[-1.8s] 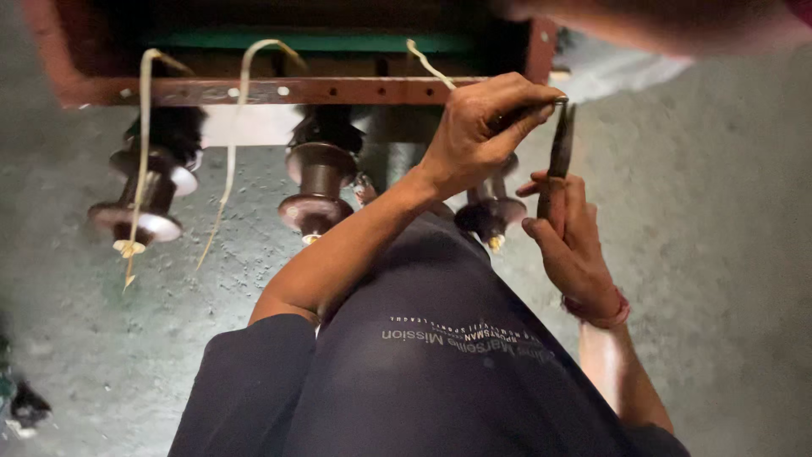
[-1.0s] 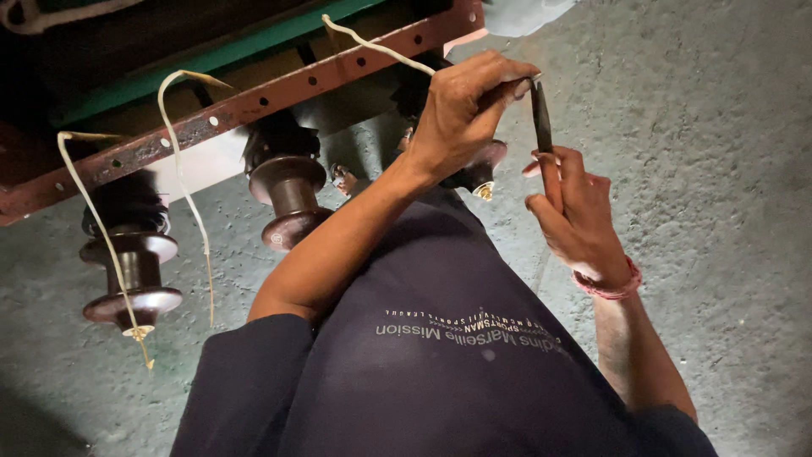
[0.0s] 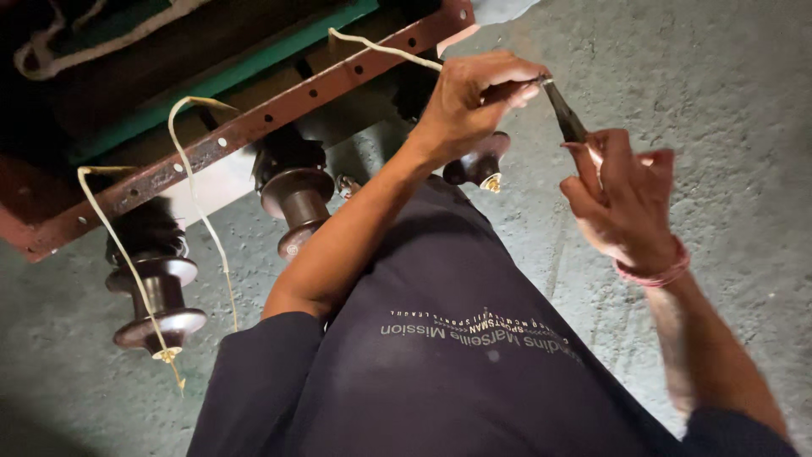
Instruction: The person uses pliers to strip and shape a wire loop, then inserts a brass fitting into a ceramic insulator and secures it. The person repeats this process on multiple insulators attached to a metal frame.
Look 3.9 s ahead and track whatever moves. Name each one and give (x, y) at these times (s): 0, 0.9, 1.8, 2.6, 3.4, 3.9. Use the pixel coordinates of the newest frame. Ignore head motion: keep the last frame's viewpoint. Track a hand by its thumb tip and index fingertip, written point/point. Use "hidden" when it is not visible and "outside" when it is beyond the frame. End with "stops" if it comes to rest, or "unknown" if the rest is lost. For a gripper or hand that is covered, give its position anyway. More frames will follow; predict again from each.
needle-nose pliers with orange handles: (577, 140) (556, 157) (536, 129) (559, 143) (576, 141) (551, 120)
cream insulated wire lead: (429, 63) (408, 60) (419, 38) (435, 58) (437, 61) (437, 40)
left hand: (530, 96)/(540, 79) (516, 51)/(531, 41) (519, 70)/(533, 52) (541, 80)/(542, 70) (536, 88)/(548, 69) (519, 49)/(543, 24)
right hand: (578, 179)/(585, 196) (535, 215)/(511, 187) (533, 178)/(510, 162) (553, 192)/(560, 172) (572, 166)/(579, 181) (546, 142)/(536, 168)

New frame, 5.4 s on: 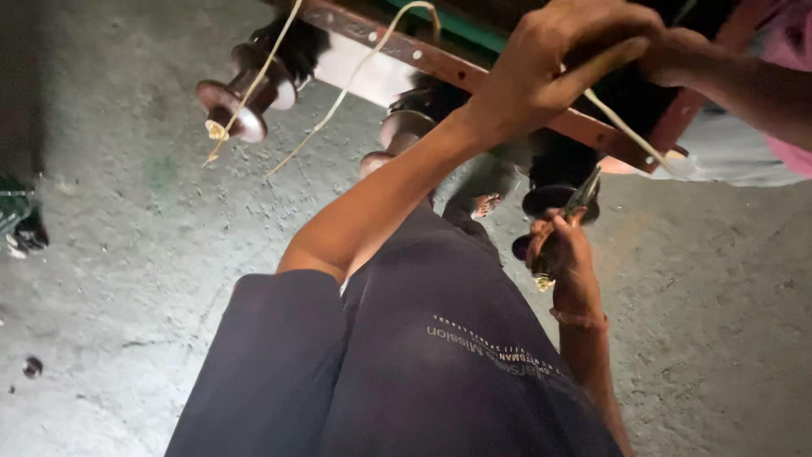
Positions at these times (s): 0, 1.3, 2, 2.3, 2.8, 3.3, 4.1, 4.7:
needle-nose pliers with orange handles: (568, 218) (589, 262) (543, 242) (556, 231) (560, 236) (555, 206) (532, 352) (541, 255)
cream insulated wire lead: (349, 83) (627, 59) (655, 43) (647, 64) (637, 75) (614, 91) (620, 91) (621, 83)
left hand: (638, 54)/(653, 25) (611, 156)/(617, 143) (631, 166)/(649, 172) (618, 177)/(629, 177) (602, 182)/(612, 185) (573, 189)/(582, 189) (574, 187)/(585, 187) (578, 186)/(587, 183)
right hand: (562, 220)/(550, 212) (544, 267)/(552, 258) (507, 235)/(505, 228) (523, 222)/(536, 215) (528, 226)/(566, 230) (539, 208)/(545, 213) (543, 306)/(533, 311) (550, 243)/(533, 245)

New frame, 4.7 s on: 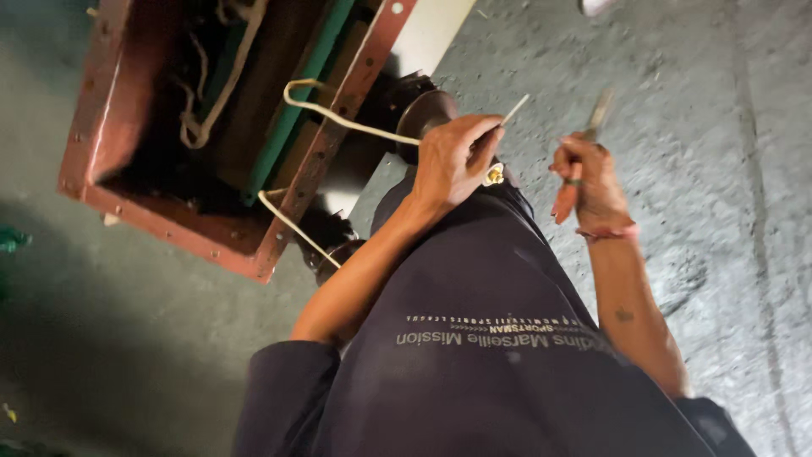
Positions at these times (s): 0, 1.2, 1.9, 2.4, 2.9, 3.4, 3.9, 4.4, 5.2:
needle-nose pliers with orange handles: (584, 150) (696, 93) (547, 104) (561, 122) (555, 130) (570, 145) (612, 130) (563, 88) (532, 131)
cream insulated wire lead: (400, 138) (385, 143) (382, 135) (419, 165) (415, 166) (387, 121) (388, 122) (389, 125) (383, 142)
left hand: (505, 130)/(504, 119) (488, 142)/(490, 133) (491, 139)/(488, 144) (502, 167)/(509, 136) (494, 172)/(508, 158) (498, 106)/(502, 100) (502, 104)/(506, 92) (492, 115)/(483, 119) (497, 113)/(502, 100)
right hand: (570, 139)/(568, 154) (619, 86)/(620, 101) (498, 102)/(499, 120) (518, 95)/(511, 103) (524, 139)/(520, 147) (567, 115)/(559, 128) (583, 134)/(579, 137) (537, 88)/(523, 94) (514, 133)/(497, 135)

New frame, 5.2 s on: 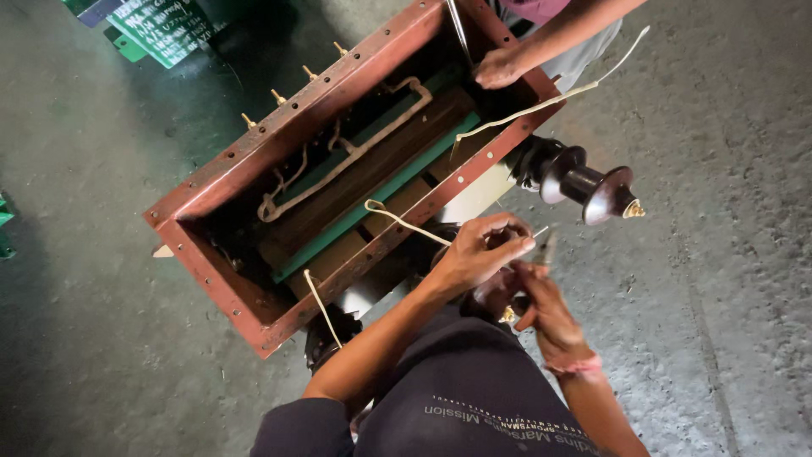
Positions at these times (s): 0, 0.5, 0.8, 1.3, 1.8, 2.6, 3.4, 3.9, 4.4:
needle-nose pliers with orange handles: (539, 273) (595, 277) (551, 251) (548, 279) (557, 287) (559, 296) (547, 301) (550, 315) (539, 315)
cream insulated wire lead: (438, 239) (438, 222) (436, 230) (432, 224) (441, 227) (448, 226) stops
left hand: (527, 245)/(530, 240) (521, 239)/(535, 230) (520, 260)/(524, 253) (519, 238)/(522, 228) (527, 249)/(536, 236) (530, 255)/(546, 244) (528, 270)/(543, 259) (519, 281)/(537, 270) (522, 285)/(540, 272)
right hand: (527, 269)/(511, 268) (548, 297)/(547, 285) (526, 284)/(520, 280) (518, 307)/(515, 289) (543, 299)/(552, 274) (534, 300)/(552, 290) (542, 326)/(531, 303) (538, 361)/(541, 352) (535, 338)/(523, 313)

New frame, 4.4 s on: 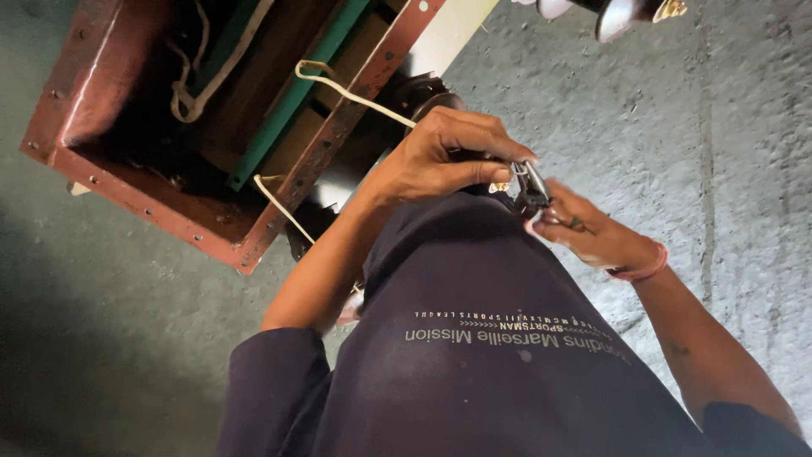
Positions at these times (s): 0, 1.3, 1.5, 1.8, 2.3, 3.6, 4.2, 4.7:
needle-nose pliers with orange handles: (534, 201) (550, 199) (548, 209) (550, 196) (556, 184) (557, 191) stops
cream insulated wire lead: (402, 119) (408, 123) (411, 124) (413, 124) (414, 128) (408, 129) (414, 131) (416, 133)
left hand: (507, 182)/(529, 159) (516, 173)/(530, 156) (512, 175)/(527, 160) (509, 162)/(529, 154) (518, 156)/(530, 150) (521, 163)/(526, 152) stops
right hand: (532, 229)/(516, 201) (529, 200)/(534, 188) (523, 240)/(523, 222) (533, 206)/(530, 193) (535, 185)/(541, 175) (519, 202)/(530, 188) (518, 197)/(533, 187) (525, 213)/(529, 181)

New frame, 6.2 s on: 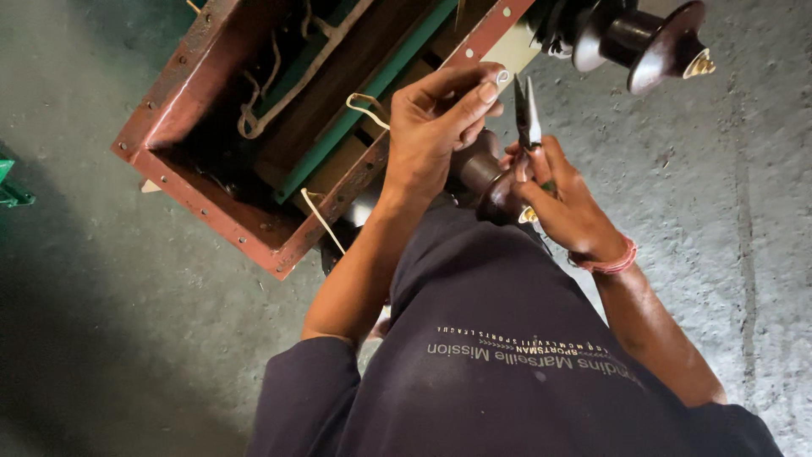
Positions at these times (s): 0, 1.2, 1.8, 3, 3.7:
needle-nose pliers with orange handles: (530, 146) (568, 161) (588, 154) (533, 150) (550, 191)
cream insulated wire lead: (386, 126) (409, 122) (414, 128) (378, 121) (365, 125)
left hand: (490, 92)/(497, 69) (519, 111)/(529, 87) (524, 110)/(529, 90) (474, 77)/(477, 57) (447, 72)/(454, 55)
right hand: (521, 182)/(514, 151) (564, 196)/(552, 198) (599, 189)/(622, 196) (547, 193)/(525, 185) (541, 209)/(530, 201)

